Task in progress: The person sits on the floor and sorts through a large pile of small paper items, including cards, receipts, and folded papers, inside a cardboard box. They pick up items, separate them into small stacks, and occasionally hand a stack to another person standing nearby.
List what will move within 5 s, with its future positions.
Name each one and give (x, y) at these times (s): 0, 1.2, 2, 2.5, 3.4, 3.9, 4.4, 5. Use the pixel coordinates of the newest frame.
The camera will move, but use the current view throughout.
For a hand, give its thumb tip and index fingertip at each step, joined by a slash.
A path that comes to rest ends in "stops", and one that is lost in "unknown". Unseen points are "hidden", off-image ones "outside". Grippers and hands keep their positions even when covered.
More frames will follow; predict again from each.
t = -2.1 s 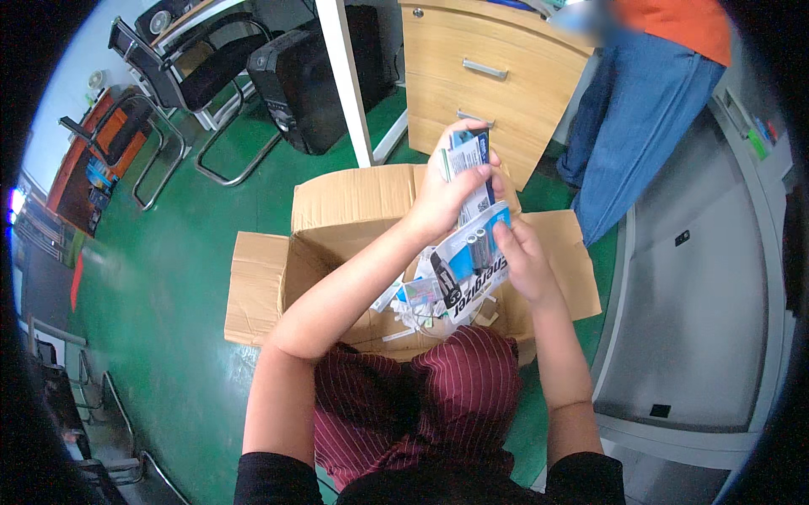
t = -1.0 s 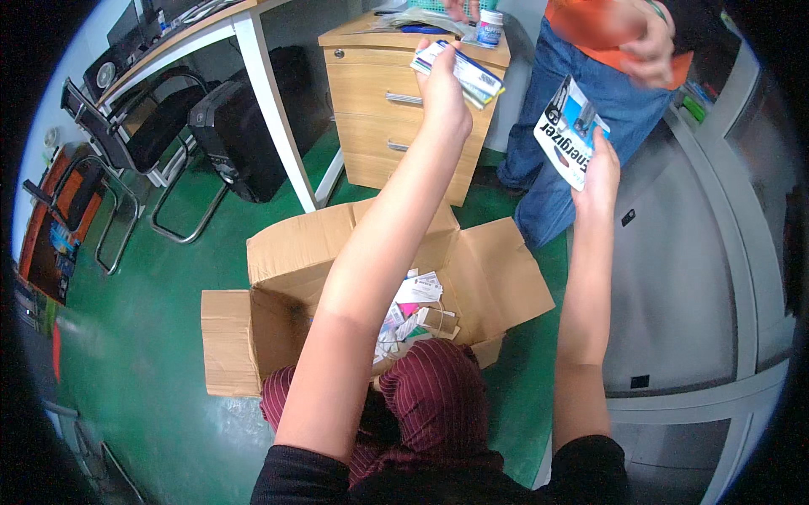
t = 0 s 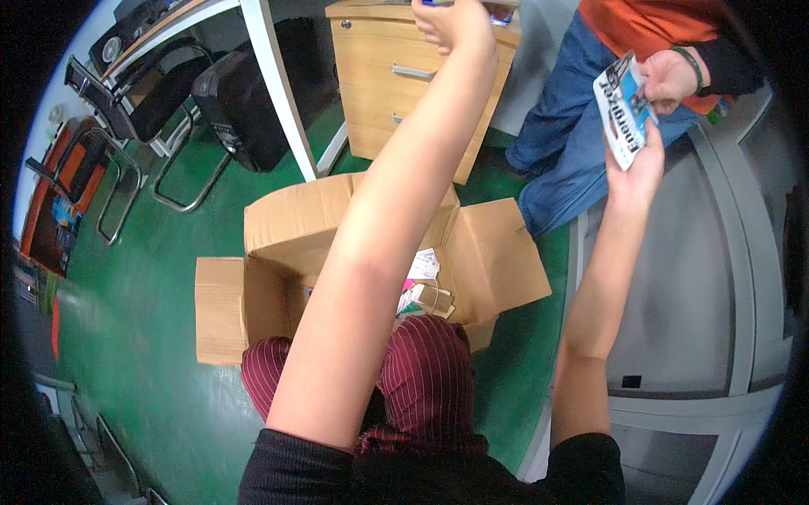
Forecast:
stack of assorted cards and papers: hidden hidden (382, 264) (367, 281) (332, 276) (368, 316) (351, 314) (364, 302)
left hand: outside (380, 285)/(379, 270) (385, 261)/(394, 254) (368, 271)/(381, 272) (345, 279)/(351, 273) (362, 320)/(368, 305) (346, 323)/(349, 307) (365, 309)/(366, 293)
right hand: (645, 113)/(628, 97) (431, 298)/(430, 286) (377, 256)/(376, 246) (359, 255)/(360, 260) (380, 269)/(379, 251) (403, 278)/(396, 260) (417, 274)/(416, 254) (411, 254)/(404, 240)

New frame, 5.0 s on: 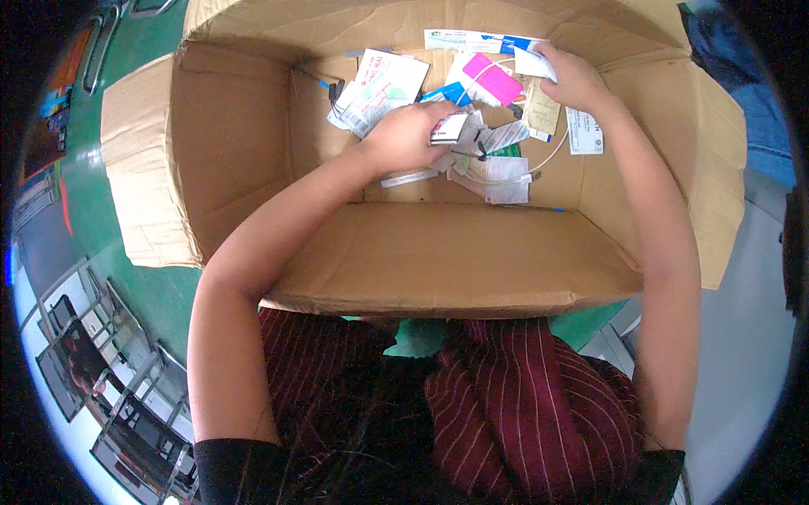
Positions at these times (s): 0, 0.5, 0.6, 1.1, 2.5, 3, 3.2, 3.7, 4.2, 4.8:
stack of assorted cards and papers: (446, 129) (430, 146) (440, 165) (450, 137) (348, 105) (298, 107) (292, 102) (307, 103) (330, 108) (381, 116)
folded white paper: (535, 63) (539, 46) (534, 41) (534, 41) (534, 41) (534, 41) (534, 41) (534, 41) (534, 41) (491, 30)
pastel printed card with barcode: (375, 104) (375, 104) (375, 104) (375, 104) (375, 104) (375, 104) (371, 82) (387, 23) hidden hidden
left hand: (446, 143)/(455, 114) (449, 146)/(448, 139) (449, 169)/(447, 154) (454, 120)/(477, 120) (306, 76)/(359, 72) (220, 92)/(305, 61) (221, 81)/(303, 54) (289, 79)/(325, 64) (327, 89)/(362, 79) (389, 100)/(408, 94)
right hand: (547, 75)/(542, 49) (557, 59)/(550, 46) (562, 64)/(559, 51) (530, 75)/(527, 67) (391, 95)/(399, 97) (398, 68)/(412, 45) (394, 84)/(403, 52) (404, 36)/(406, 26) (399, 115)/(404, 82) (504, 40)/(502, 40)

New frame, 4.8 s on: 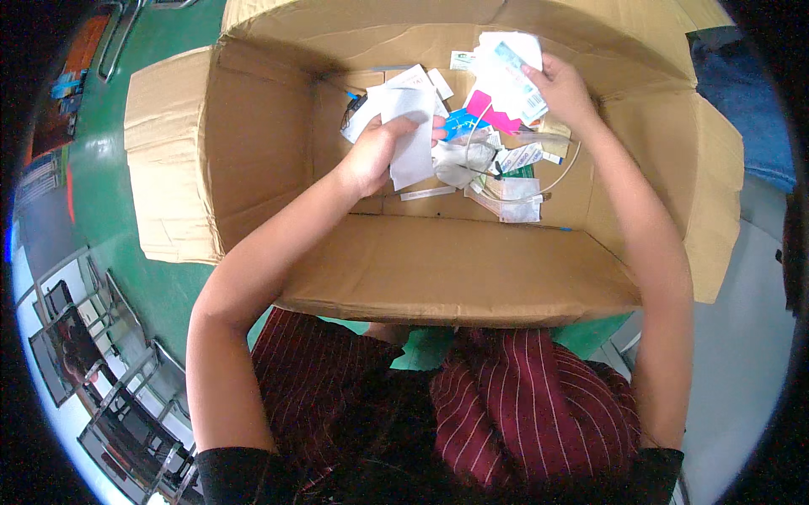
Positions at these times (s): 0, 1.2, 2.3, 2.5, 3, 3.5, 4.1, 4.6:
stack of assorted cards and papers: (407, 134) (448, 157) (434, 133) (427, 112) (422, 107) (417, 109) (447, 120) (467, 133)
white Hitech business card: (534, 118) (534, 118) (529, 126) (484, 112) hidden hidden (450, 115) (473, 129)
left hand: (416, 119)/(433, 114) (454, 138)/(476, 134) (430, 120)/(458, 106) (414, 108)/(442, 92) (419, 112)/(432, 90) (409, 107)/(433, 96) (433, 127)/(428, 111) (436, 173)/(433, 104)
right hand: (523, 66)/(521, 66) (454, 187)/(422, 93) (517, 112)/(527, 112) (469, 97)/(471, 99) (446, 111)/(440, 103) (502, 103)/(501, 83) (510, 100)/(466, 120) (488, 141)/(472, 143)

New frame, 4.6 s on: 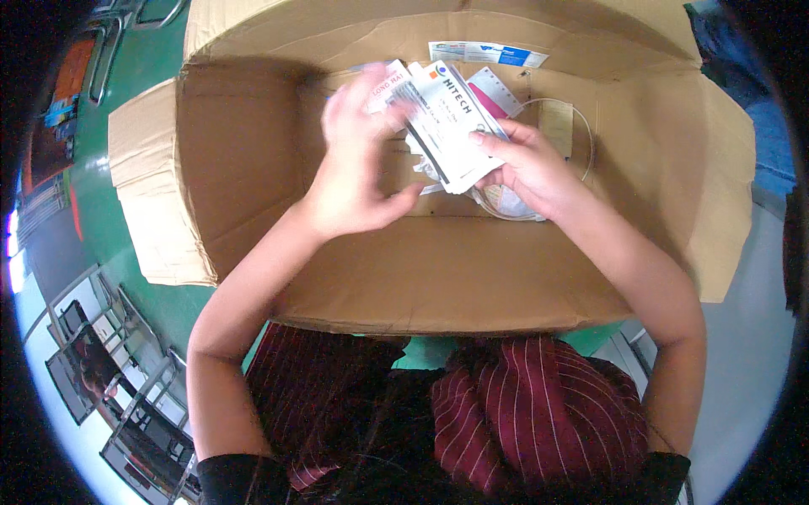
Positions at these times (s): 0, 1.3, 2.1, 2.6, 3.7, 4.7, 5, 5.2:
stack of assorted cards and papers: (453, 126) (246, 160) (345, 133) (367, 154) (371, 153) (367, 203) (352, 189) (355, 179)
white and blue VP folded card: (488, 53) (469, 59) (383, 59) (394, 131) (382, 168) (371, 209) (351, 191) (355, 183)
white Hitech business card: (453, 124) (221, 169) (308, 90) hidden hidden hidden hidden hidden
green business card: (507, 164) (507, 164) (507, 164) (507, 164) (507, 164) (507, 164) (507, 164) (515, 190)
left hand: (420, 173)/(408, 100) (236, 176)/(264, 134) (340, 107)/(389, 76) (398, 144)/(444, 128) (361, 115)/(408, 109) (368, 191)/(396, 173) (347, 183)/(386, 153) (350, 184)/(369, 159)
right hand: (476, 133)/(460, 136) (487, 66)/(481, 54) (384, 47)/(370, 38) (381, 99)/outside (404, 233)/(296, 152) (383, 239)/(348, 166) (523, 160)/(525, 142) (548, 175)/(548, 162)

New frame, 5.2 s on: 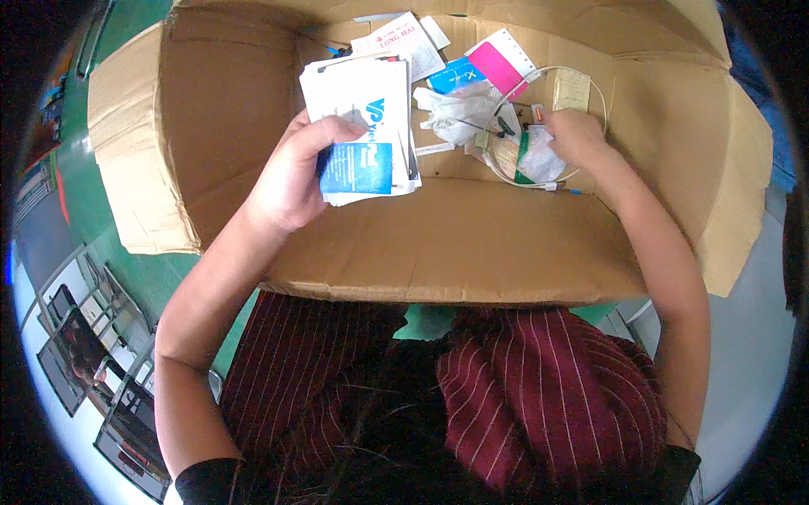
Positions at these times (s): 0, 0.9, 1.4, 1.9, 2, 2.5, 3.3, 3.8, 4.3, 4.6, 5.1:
stack of assorted cards and papers: (362, 126) (382, 120) (459, 49) hidden hidden hidden hidden hidden hidden hidden hidden
white and blue VP folded card: (359, 133) (381, 124) (457, 52) hidden hidden hidden hidden hidden hidden hidden hidden
green business card: (523, 155) (534, 157) (756, 243) hidden hidden hidden hidden hidden hidden hidden hidden
pink plastic card: (497, 69) (497, 69) (497, 69) (497, 69) (497, 69) (497, 69) (497, 69) (497, 69) (494, 71) (499, 66) (420, 132)
left hand: (356, 130)/(377, 107) (383, 115)/(393, 94) (462, 36)/(484, 19) unknown
right hand: (557, 144)/(557, 131) (544, 144)/(543, 138) (682, 127)/(665, 100) unknown

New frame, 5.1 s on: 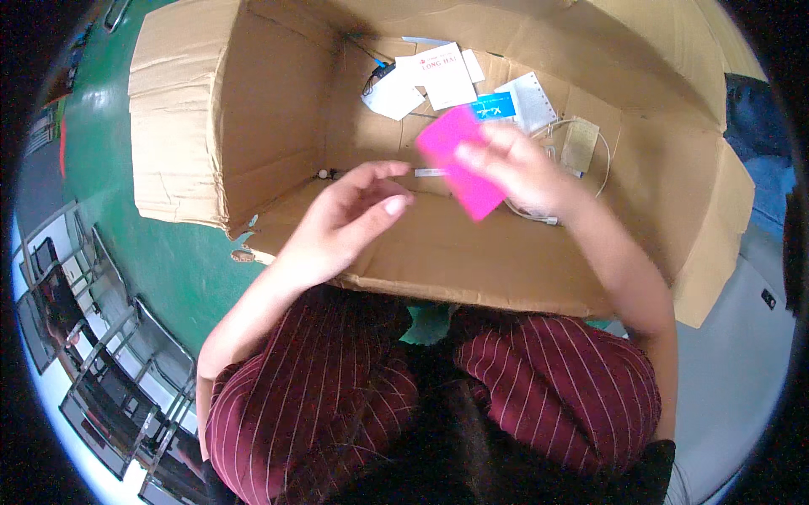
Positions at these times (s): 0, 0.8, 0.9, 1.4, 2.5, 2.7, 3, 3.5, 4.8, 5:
pink plastic card: (463, 162) (326, 193) (330, 199) (360, 199) (318, 166) (324, 162) (359, 230) (391, 228) hidden hidden
blue card with yellow lettering: (493, 107) (493, 107) (493, 107) (493, 107) (346, 191) (350, 193) (355, 185) (387, 193) hidden hidden
left hand: (401, 209)/(408, 180) (325, 195)/(349, 162) (337, 206)/(363, 172) (372, 169)/(397, 170) (354, 155)/(367, 122) (340, 153)/(370, 126) (350, 153)/(376, 141) (410, 161)/(421, 154) (425, 171)/(444, 148) (435, 177)/(452, 165)
right hand: (459, 150)/(450, 160) (503, 115)/(503, 99) (514, 134)/(509, 117) (505, 127)/(506, 116) (461, 117)/(474, 111) (517, 110)/(533, 98) (526, 159)/(541, 151) (499, 152)/(516, 143) (426, 236)/(397, 116) (420, 251)/(369, 148)

